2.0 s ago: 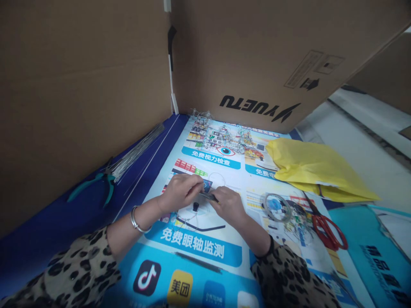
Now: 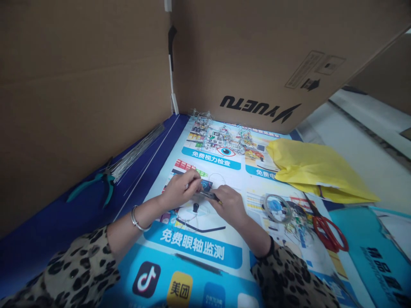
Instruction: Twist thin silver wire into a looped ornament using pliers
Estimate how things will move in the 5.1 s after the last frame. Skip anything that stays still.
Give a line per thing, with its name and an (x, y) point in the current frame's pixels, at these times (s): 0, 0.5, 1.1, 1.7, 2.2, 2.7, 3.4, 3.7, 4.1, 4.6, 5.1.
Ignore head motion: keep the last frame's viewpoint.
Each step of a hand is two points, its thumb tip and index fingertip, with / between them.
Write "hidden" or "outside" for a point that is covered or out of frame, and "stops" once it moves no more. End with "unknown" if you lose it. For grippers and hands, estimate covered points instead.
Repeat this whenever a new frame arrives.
small dark metal pliers: (211, 196) (211, 197) (213, 196) (214, 197) (213, 197) (216, 192) (205, 188) (203, 186) stops
looped silver wire ornament: (196, 202) (196, 203) (196, 203) (196, 203) (196, 203) (195, 198) (193, 189) stops
left hand: (198, 181)/(200, 184) (199, 183)/(201, 186) (200, 183)/(202, 187) (200, 183)/(202, 188) (200, 184)/(202, 188) (196, 173)/(198, 176) (196, 167)/(194, 171) stops
right hand: (208, 198)/(210, 195) (208, 198)/(210, 197) (208, 198)/(210, 196) (208, 200)/(209, 196) (207, 200)/(209, 196) (210, 194)/(211, 189) (204, 191)/(207, 185) (203, 188)/(206, 182) stops

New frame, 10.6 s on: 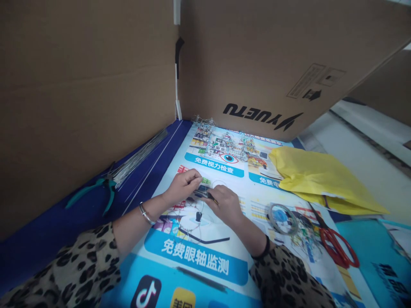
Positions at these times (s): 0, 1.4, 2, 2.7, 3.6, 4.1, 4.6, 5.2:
small dark metal pliers: (207, 195) (208, 194) (208, 195) (208, 194) (209, 194) (213, 193) (215, 187) (217, 186)
left hand: (200, 179)/(200, 183) (199, 180)/(202, 183) (200, 180)/(202, 183) (200, 179)/(201, 183) (201, 181)/(202, 184) (194, 171)/(197, 176) (199, 179)/(203, 179) (203, 179)/(203, 182)
right hand: (203, 199)/(207, 195) (204, 197)/(209, 198) (204, 198)/(208, 196) (204, 197)/(209, 196) (204, 197)/(210, 198) (208, 196)/(211, 193) (211, 191)/(214, 192) (213, 189)/(217, 195)

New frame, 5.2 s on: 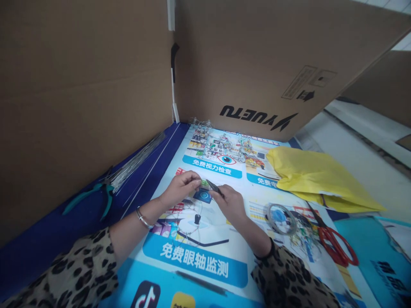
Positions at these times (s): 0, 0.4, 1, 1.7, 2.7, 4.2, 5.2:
small dark metal pliers: (215, 187) (213, 190) (212, 192) (213, 193) (210, 195) (211, 209) (214, 202)
looped silver wire ornament: (198, 203) (197, 204) (197, 204) (197, 204) (197, 209) (196, 220) (196, 220)
left hand: (200, 181)/(200, 184) (198, 180)/(199, 184) (199, 181)/(199, 184) (199, 182)/(202, 182) (202, 187)/(204, 189) (191, 197)/(190, 198) (196, 194)/(193, 199)
right hand: (211, 191)/(215, 197) (209, 193)/(214, 199) (208, 195)/(213, 199) (208, 195)/(217, 205) (206, 198)/(213, 203) (207, 211)/(214, 214) (210, 205)/(218, 206)

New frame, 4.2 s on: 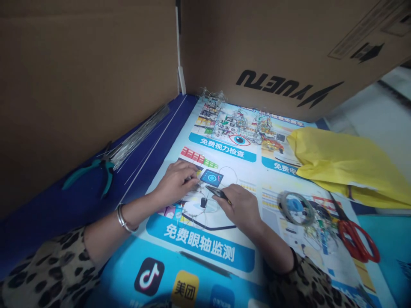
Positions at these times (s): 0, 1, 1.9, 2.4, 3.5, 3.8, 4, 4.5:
small dark metal pliers: (220, 193) (222, 186) (226, 186) (225, 187) (221, 190) stops
left hand: (198, 179)/(197, 181) (203, 177)/(200, 181) (204, 176)/(203, 177) (209, 185)/(212, 187) (202, 177)/(200, 182) stops
right hand: (215, 196)/(222, 198) (219, 189)/(227, 191) (221, 189)/(229, 193) (220, 191)/(227, 197) (217, 193)/(227, 195) stops

